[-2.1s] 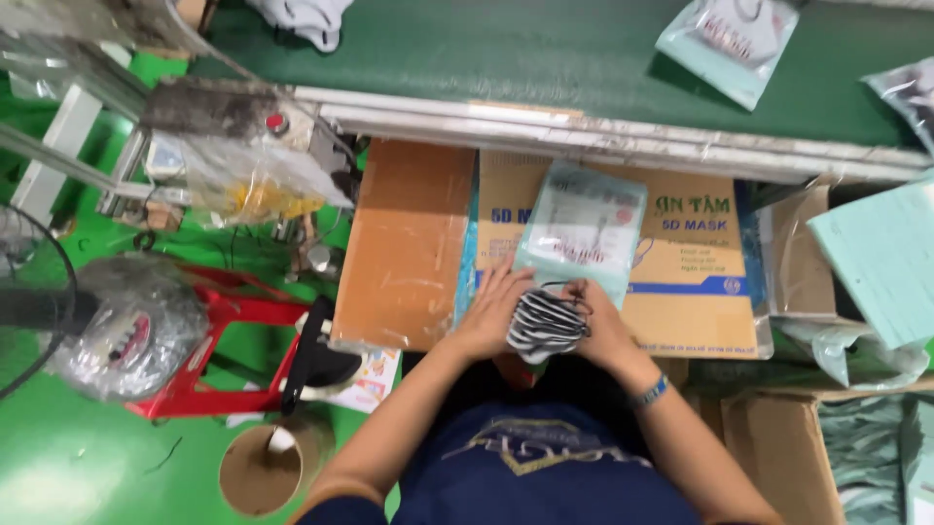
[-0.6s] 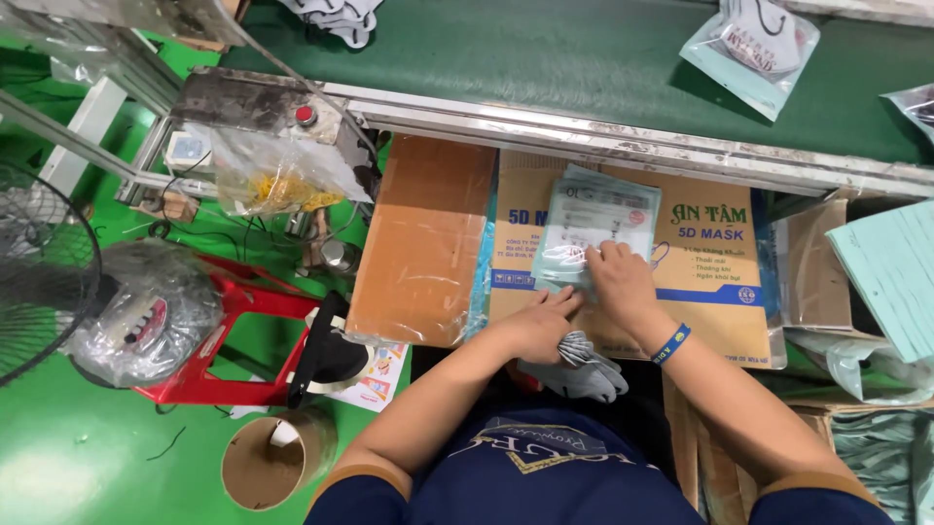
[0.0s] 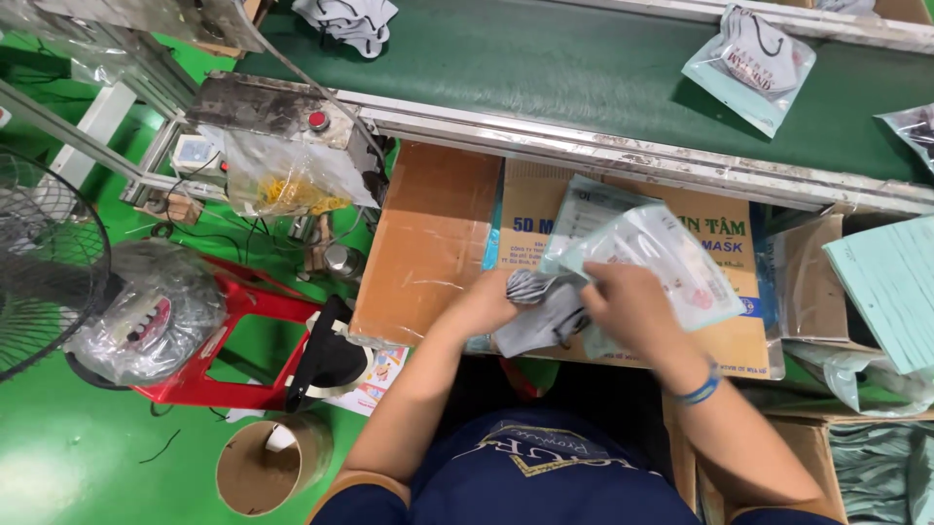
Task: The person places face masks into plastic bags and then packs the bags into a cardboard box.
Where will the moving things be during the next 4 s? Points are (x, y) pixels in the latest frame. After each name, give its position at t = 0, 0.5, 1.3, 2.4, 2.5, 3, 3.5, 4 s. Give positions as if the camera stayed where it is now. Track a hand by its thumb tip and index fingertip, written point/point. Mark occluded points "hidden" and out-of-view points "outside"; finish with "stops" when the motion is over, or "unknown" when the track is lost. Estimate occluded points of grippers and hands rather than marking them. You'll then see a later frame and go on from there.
stack of grey face masks: (537, 311) (604, 277) (610, 384) (597, 401) (601, 400) (597, 387) (865, 120) (865, 120)
teal plastic mask bag: (657, 274) (594, 273) (596, 383) (603, 390) (607, 390) (597, 377) (885, 124) (885, 124)
stack of grey face masks: (347, 20) (347, 20) (347, 20) (347, 20) (347, 20) (347, 20) (347, 20) (448, 10)
left hand: (535, 304)/(541, 285) (560, 312)/(580, 304) (594, 404)/(610, 377) (585, 364)/(580, 357) (583, 366)/(578, 360) (564, 356)/(547, 348) (535, 171)/(527, 131) (464, 48)/(465, 17)
right hand: (586, 298)/(582, 278) (564, 326)/(573, 281) (668, 322)/(640, 341) (610, 363)/(608, 357) (615, 365)/(613, 357) (646, 349)/(636, 345) (910, 243)/(915, 236) (764, 275)/(767, 265)

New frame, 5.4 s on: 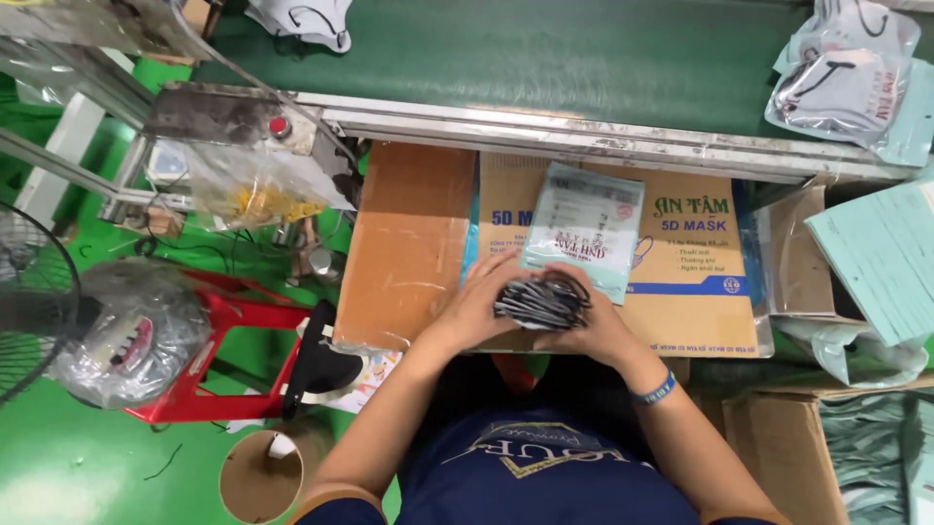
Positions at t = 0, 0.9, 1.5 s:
stack of grey face masks: (541, 302) (562, 360) (580, 359)
left hand: (521, 325)/(530, 275) (530, 364)/(545, 329) (560, 351)/(577, 327)
right hand: (536, 343)/(547, 274) (569, 344)/(566, 323) (606, 271)/(605, 258)

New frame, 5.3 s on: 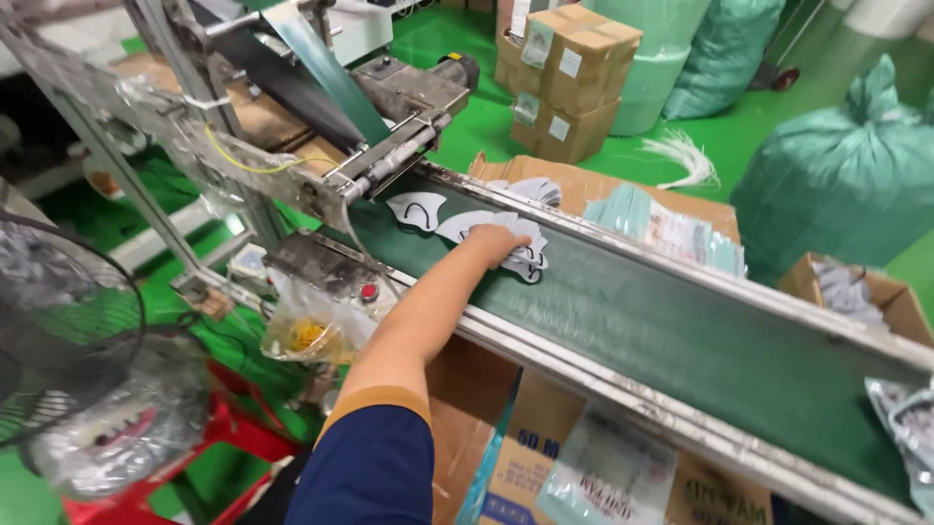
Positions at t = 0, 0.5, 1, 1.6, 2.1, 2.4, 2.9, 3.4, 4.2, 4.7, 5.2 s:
stack of grey face masks: (504, 238) (567, 225) (578, 411) (554, 509) outside outside (518, 524) outside (577, 456) hidden hidden
teal plastic mask bag: (610, 470) (610, 470) (610, 470) (610, 470) (610, 470) (610, 470) (625, 460) (613, 441) (650, 482) outside outside
left hand: (512, 244)/(530, 240) (546, 237)/(555, 220) (556, 499)/(536, 407) outside/(535, 487) outside/(543, 494) outside/(562, 497) outside/(535, 494) outside (550, 481)/(556, 455) unknown

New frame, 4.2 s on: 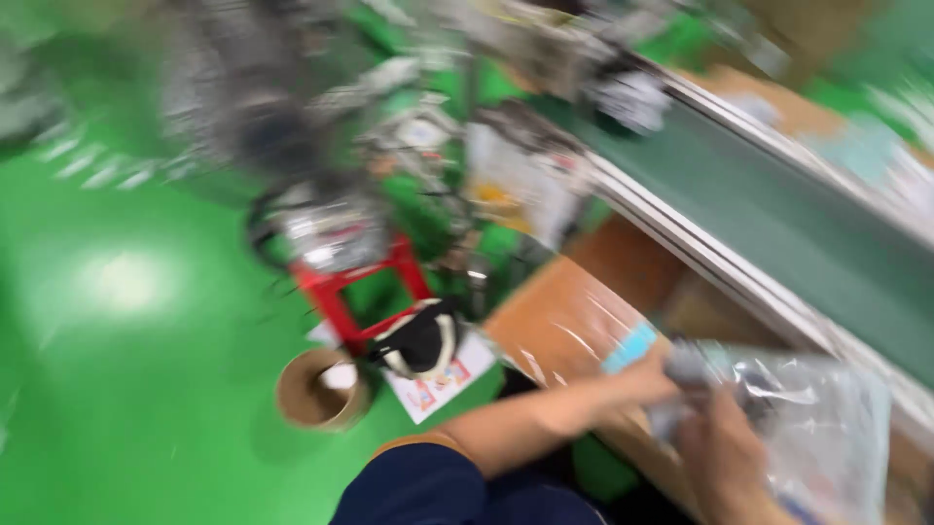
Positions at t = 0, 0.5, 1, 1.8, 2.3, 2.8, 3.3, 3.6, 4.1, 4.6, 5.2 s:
stack of grey face masks: (708, 391) hidden hidden outside (918, 302) outside stops
teal plastic mask bag: (803, 430) (745, 470) (690, 508) outside (890, 288) outside stops
stack of grey face masks: (630, 99) (630, 99) (630, 99) (630, 99) (630, 99) (630, 99) (630, 99) (630, 99) (630, 99) (630, 99) (693, 142)
bundle of teal plastic bags: hidden hidden hidden hidden outside outside (793, 411) (645, 383) (626, 391) (776, 432) (817, 423)

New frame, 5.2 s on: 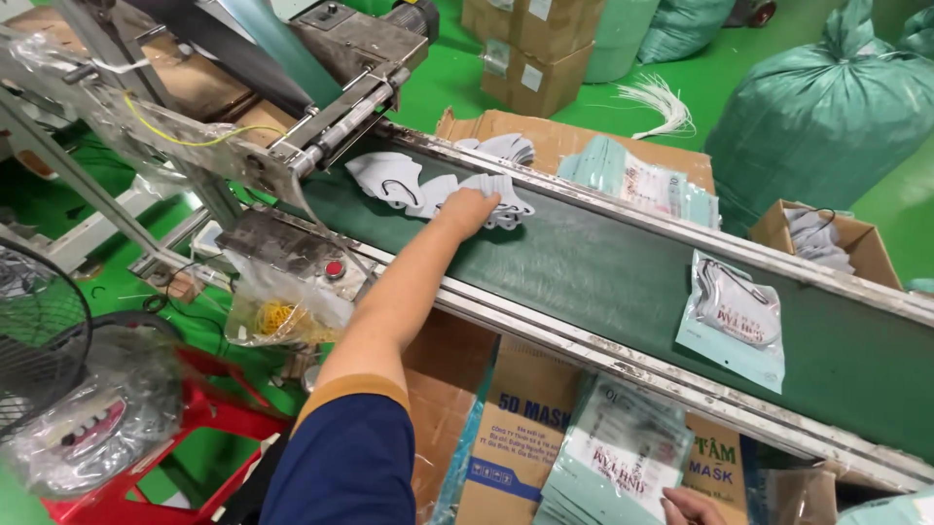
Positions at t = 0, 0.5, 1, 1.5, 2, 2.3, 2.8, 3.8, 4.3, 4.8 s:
stack of grey face masks: (479, 200) (562, 371) (473, 489) (459, 476) (480, 482) (489, 512) outside (560, 502) hidden hidden
teal plastic mask bag: (619, 455) (619, 455) (619, 455) (619, 455) (619, 455) (619, 455) (625, 457) (654, 486) (597, 390) hidden
left hand: (481, 218)/(495, 202) (552, 413)/(533, 338) (450, 510)/(475, 425) (446, 478)/(454, 436) (460, 508)/(457, 452) outside/(464, 482) outside (542, 509)/(551, 486) (569, 447)/(574, 446) outside
right hand: (663, 498)/(669, 491) (547, 449)/(593, 403) outside/(505, 459) (472, 521)/(481, 464) (476, 509)/(476, 480) outside/(490, 510) (615, 511)/(621, 508) (606, 492)/(599, 478) unknown

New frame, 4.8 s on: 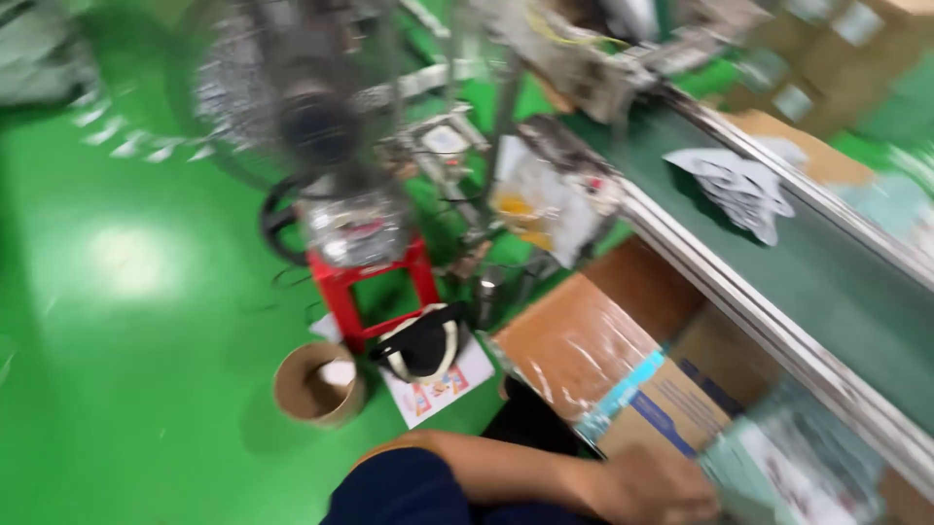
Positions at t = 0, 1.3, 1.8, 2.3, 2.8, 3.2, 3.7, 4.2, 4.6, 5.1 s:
stack of grey face masks: (734, 187) (734, 187) (735, 183) (790, 338) (649, 368) (631, 384) (613, 421) (685, 416) (657, 393) outside
left hand: (683, 521)/(697, 506) (740, 293)/(757, 257) (723, 199)/(748, 185) (760, 361)/(757, 325) (607, 389)/(639, 326) (600, 397)/(622, 344) (604, 425)/(629, 377) (643, 449)/(668, 379) (644, 399)/(659, 383) (674, 518)/(700, 522)

